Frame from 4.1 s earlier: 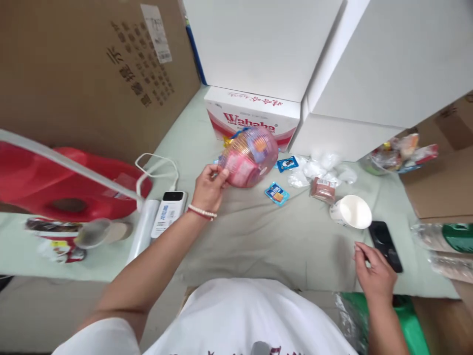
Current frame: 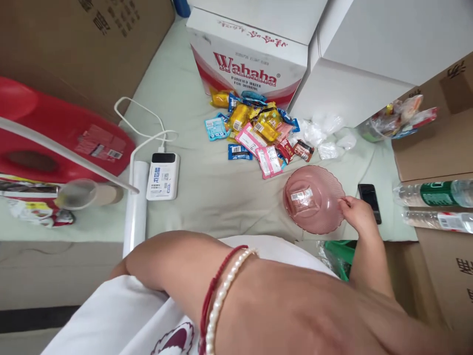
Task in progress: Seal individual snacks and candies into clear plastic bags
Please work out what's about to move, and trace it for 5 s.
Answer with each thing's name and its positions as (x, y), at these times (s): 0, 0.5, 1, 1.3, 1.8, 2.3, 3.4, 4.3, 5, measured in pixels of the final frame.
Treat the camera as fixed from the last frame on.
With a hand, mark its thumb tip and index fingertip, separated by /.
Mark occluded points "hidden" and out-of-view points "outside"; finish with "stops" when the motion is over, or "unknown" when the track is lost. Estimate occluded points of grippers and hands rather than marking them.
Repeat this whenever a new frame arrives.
translucent pink plastic bowl: (314, 199) (390, 164) (378, 158) (370, 154) stops
clear plastic wrap: (330, 150) (330, 150) (330, 150) (327, 147) (295, 186) (275, 196) (249, 191) (259, 193) (263, 196)
wrapped brown snack: (303, 200) (381, 160) (369, 156) (361, 153) stops
right hand: (338, 199)/(340, 202) (398, 181)/(403, 186) unknown

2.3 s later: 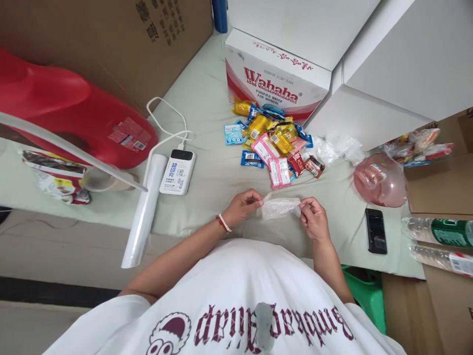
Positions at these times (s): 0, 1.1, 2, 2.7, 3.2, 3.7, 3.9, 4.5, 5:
clear plastic wrap: (280, 207) (256, 199) (265, 203) (270, 206) (268, 216) (275, 218) (279, 215) (269, 213) (269, 213)
pink snack packets: (279, 173) (279, 173) (279, 173) (279, 173) (279, 173) (279, 173) (279, 173) (277, 168) (262, 149)
left hand: (264, 202)/(258, 203) (238, 209)/(234, 211) (256, 199)/(252, 199) (257, 196)/(253, 195) (252, 195)/(244, 196) (255, 203)/(258, 196) (258, 208)/(261, 190) (256, 224)/(258, 202) (255, 223)/(257, 199)
right hand: (300, 204)/(302, 206) (267, 198)/(261, 198) (287, 195)/(288, 190) (289, 204)/(289, 204) (289, 199)/(290, 199) (297, 204)/(295, 203) (309, 209)/(308, 209) (272, 172)/(286, 162) (257, 156)/(269, 143)

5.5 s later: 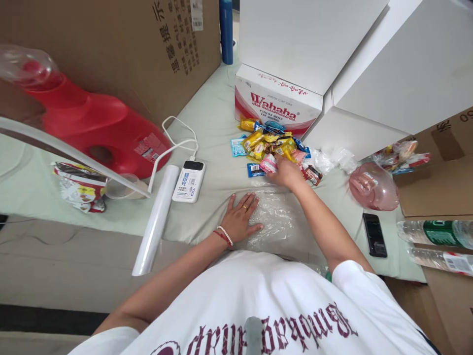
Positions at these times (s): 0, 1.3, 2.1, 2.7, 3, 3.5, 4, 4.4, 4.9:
clear plastic wrap: (275, 219) (277, 214) (282, 205) (272, 207) (272, 209) (281, 211) (287, 216) (275, 210) (274, 215)
pink snack packets: (269, 165) (277, 206) (281, 208) (270, 210) (268, 210) (275, 212) (282, 214) (276, 210) (275, 215)
left hand: (262, 223)/(260, 199) (247, 211)/(247, 215) (264, 214)/(277, 210) (261, 209)/(268, 207) (246, 196)/(246, 185) (272, 202)/(275, 205) (282, 231)/(287, 217) (277, 230)/(283, 223) (272, 213)/(269, 209)
right hand: (269, 173)/(276, 158) (304, 226)/(299, 228) (275, 187)/(273, 178) (272, 210)/(266, 204) (273, 217)/(261, 211) (273, 224)/(262, 216) (297, 218)/(300, 214) (285, 209)/(282, 212) (274, 220)/(272, 208)

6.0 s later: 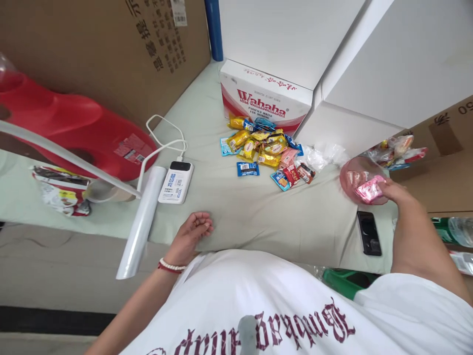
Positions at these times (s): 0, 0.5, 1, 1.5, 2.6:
clear plastic wrap: (315, 158) (315, 158) (305, 165) (267, 202) (267, 202)
left hand: (212, 222)/(209, 217) (214, 220)/(210, 218) (220, 220)/(219, 220) (266, 204)/(263, 205) (260, 208)/(257, 210)
right hand: (378, 180)/(377, 183) (363, 162)/(361, 159) (313, 169)/(310, 166) (293, 205)/(292, 205) (280, 202)/(280, 205)

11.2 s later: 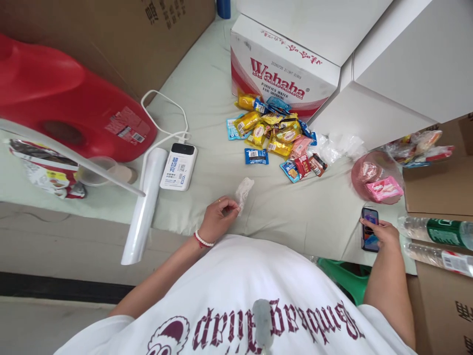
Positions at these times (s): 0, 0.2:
right hand: (360, 218)/(373, 220) (367, 211)/(389, 215)

